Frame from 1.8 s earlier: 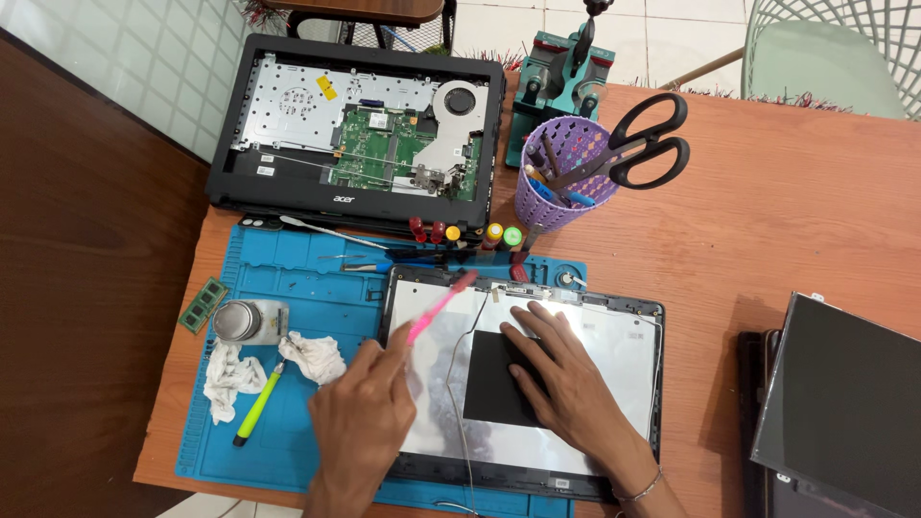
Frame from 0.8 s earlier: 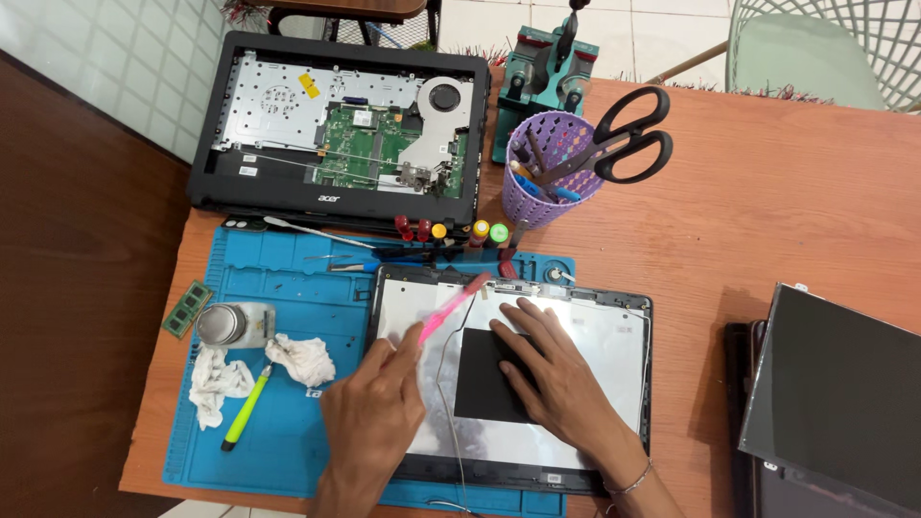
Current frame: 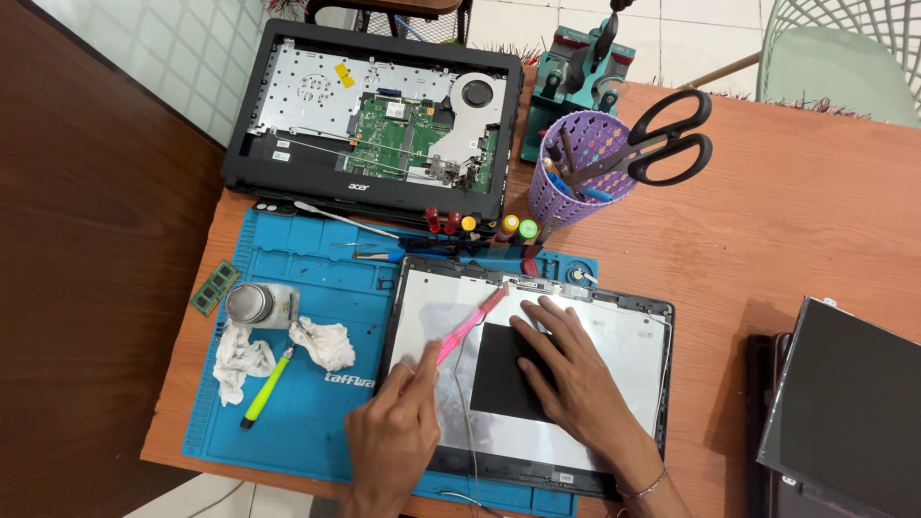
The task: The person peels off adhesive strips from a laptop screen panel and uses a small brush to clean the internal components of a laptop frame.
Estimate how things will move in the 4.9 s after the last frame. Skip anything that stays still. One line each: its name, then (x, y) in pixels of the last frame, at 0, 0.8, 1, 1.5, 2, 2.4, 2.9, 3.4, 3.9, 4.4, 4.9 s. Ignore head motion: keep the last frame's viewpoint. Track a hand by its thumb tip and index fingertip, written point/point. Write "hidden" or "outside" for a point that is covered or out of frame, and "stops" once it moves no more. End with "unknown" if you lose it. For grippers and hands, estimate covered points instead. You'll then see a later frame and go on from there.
pink toothbrush: (463, 329) (472, 333) (445, 323) (415, 332) (407, 329) (409, 337) (430, 354) (424, 347) (404, 339) (398, 321) (392, 315)
left hand: (426, 381)/(434, 342) (429, 381)/(443, 346) (410, 377)/(417, 343) (389, 382)/(387, 353) (381, 384)/(377, 354) (383, 386)/(382, 358) (403, 406)/(402, 372) (395, 403)/(394, 368) (378, 394)/(376, 360) (379, 380)/(372, 350) (377, 376)/(366, 346)
right hand: (521, 364)/(513, 318) (522, 366)/(515, 320) (522, 366)/(515, 321) (471, 393)/(477, 333) (516, 367)/(555, 318) (514, 369)/(552, 318) (491, 355)/(484, 305) (488, 352)/(480, 313) stops

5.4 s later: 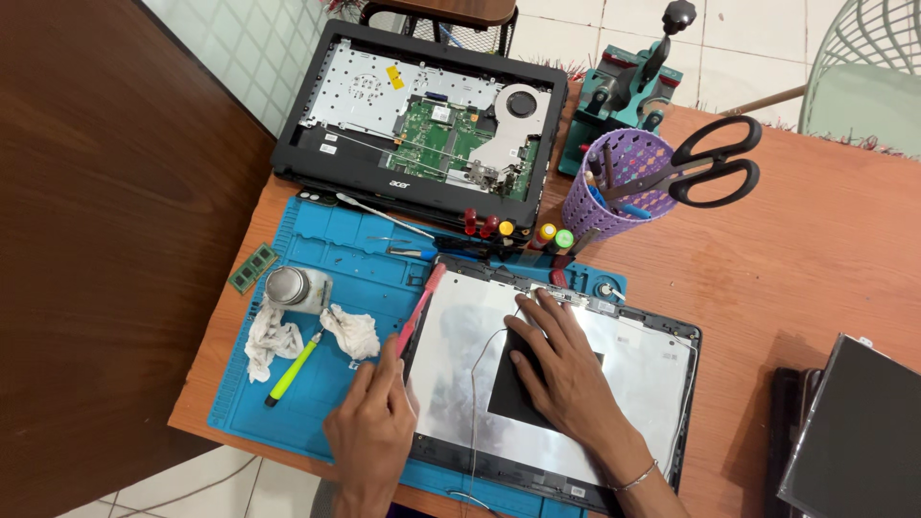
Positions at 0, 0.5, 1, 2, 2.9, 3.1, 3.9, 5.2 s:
pink toothbrush: (416, 312) (448, 314) (442, 312) (458, 308) (470, 315) (472, 315) (477, 326) (469, 313)
left hand: (397, 371)/(392, 339) (422, 375)/(424, 337) (417, 368)/(417, 336) (428, 369)/(432, 332) (436, 369)/(442, 337) (440, 368)/(446, 333) (446, 378)/(450, 343) (438, 367)/(444, 333)

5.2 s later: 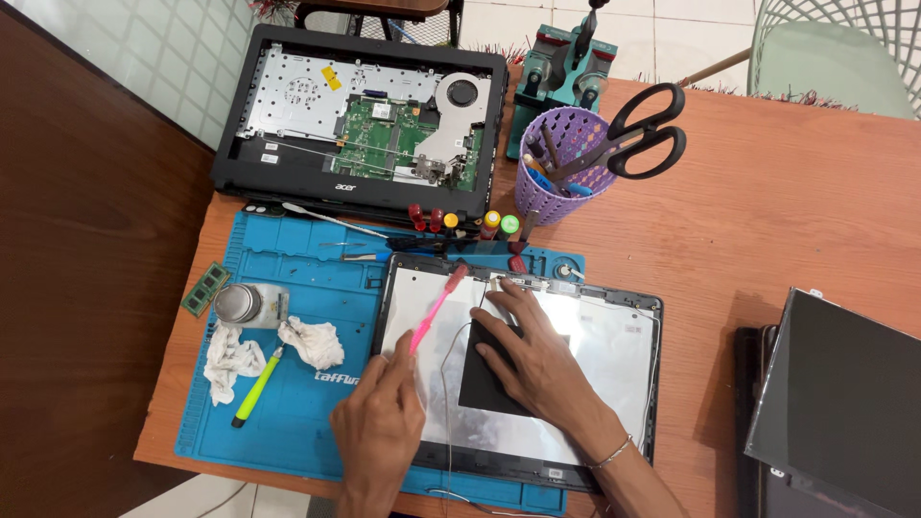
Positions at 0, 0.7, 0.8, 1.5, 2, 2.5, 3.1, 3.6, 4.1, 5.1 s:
pink toothbrush: (433, 311) (438, 315) (435, 313) (413, 310) (395, 308) (394, 306) (376, 308) (379, 304) (390, 298) (358, 303)
left hand: (406, 370)/(409, 334) (413, 371)/(413, 337) (406, 369)/(407, 335) (389, 371)/(388, 337) (373, 364)/(371, 333) (367, 367)/(366, 333) (357, 366)/(352, 335) (358, 362)/(355, 331) (366, 355)/(363, 325) (340, 359)/(333, 329)

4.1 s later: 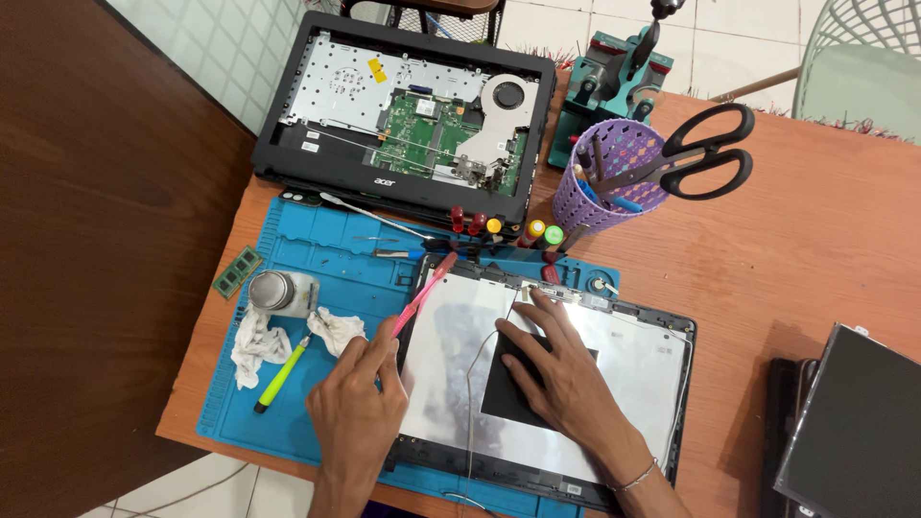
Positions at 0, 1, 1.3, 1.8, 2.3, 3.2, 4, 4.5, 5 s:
pink toothbrush: (419, 298) (386, 300) (387, 306) (400, 314) (399, 312) (397, 289) stops
left hand: (391, 352)/(391, 322) (365, 354)/(361, 323) (362, 369)/(360, 332) (376, 372)/(372, 343) (378, 368)/(372, 339) (379, 341)/(374, 313) stops
right hand: (507, 363)/(498, 324) (505, 363)/(498, 324) (505, 361)/(497, 326) (506, 362)/(499, 325) (506, 360)/(499, 323) (512, 357)/(511, 311) (564, 292)/(579, 267) (560, 267)/(570, 263) (561, 269)/(565, 269)

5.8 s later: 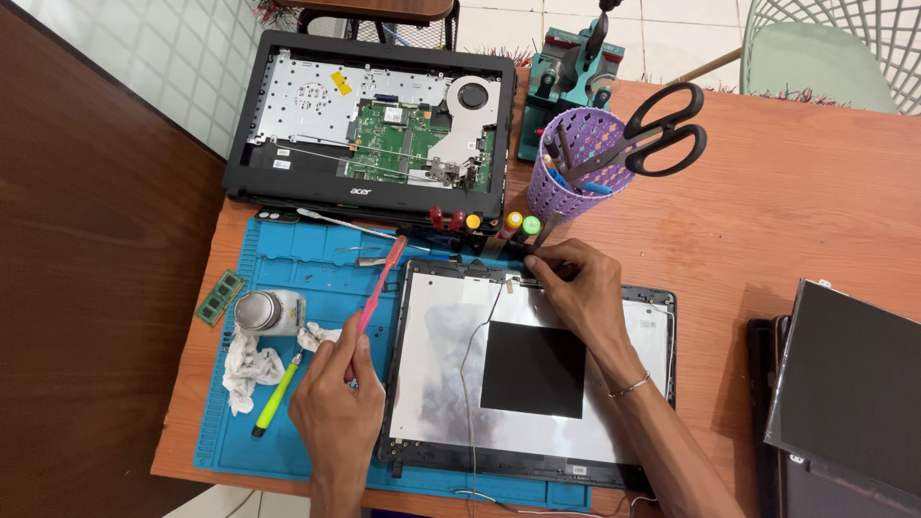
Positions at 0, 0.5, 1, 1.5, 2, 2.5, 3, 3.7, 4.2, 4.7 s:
pink toothbrush: (377, 291) (372, 293) (405, 305) (410, 309) (421, 305) (428, 303) (430, 303) (445, 307) (451, 309) (460, 309)
left hand: (364, 343)/(354, 317) (360, 348)/(350, 319) (386, 359)/(381, 330) (392, 361)/(387, 334) (399, 360)/(397, 328) (402, 363)/(402, 326) (402, 362)/(404, 327) (414, 361)/(416, 329) (419, 364)/(422, 331) (428, 363)/(431, 329)
right hand: (531, 260)/(536, 253) (532, 257)/(535, 253) (519, 311)/(521, 288) (500, 341)/(498, 306) stops

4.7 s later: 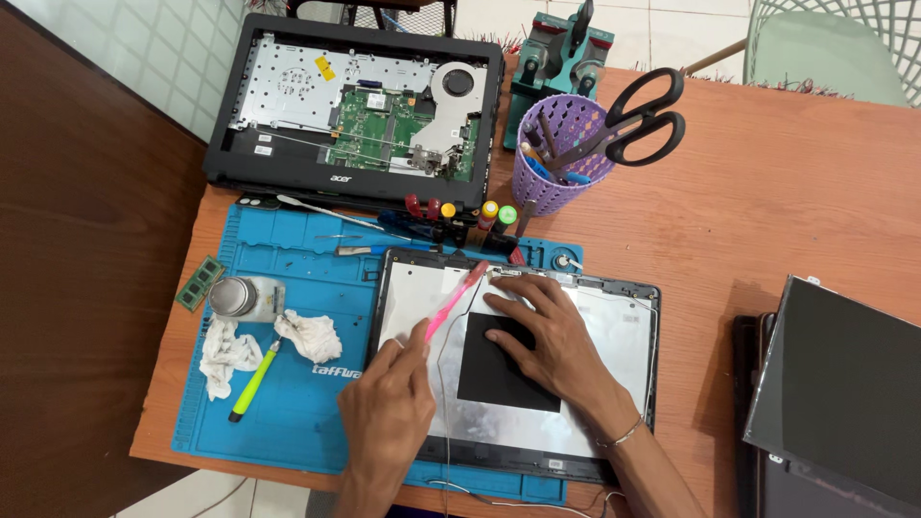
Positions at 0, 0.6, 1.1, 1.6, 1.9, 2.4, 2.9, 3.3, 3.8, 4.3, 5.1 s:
pink toothbrush: (450, 304) (407, 314) (417, 349) (370, 360) (379, 363) (413, 383) (430, 379) (415, 369) (439, 349) (411, 345) (371, 329)
left hand: (417, 358)/(421, 324) (385, 377)/(386, 341) (387, 406)/(384, 370) (354, 420)/(351, 390) (362, 422)/(360, 395) (388, 436)/(386, 407) (401, 435)/(400, 403) (399, 425)/(395, 393) (413, 407)/(411, 373) (392, 401)/(387, 370) (353, 391)/(346, 361)

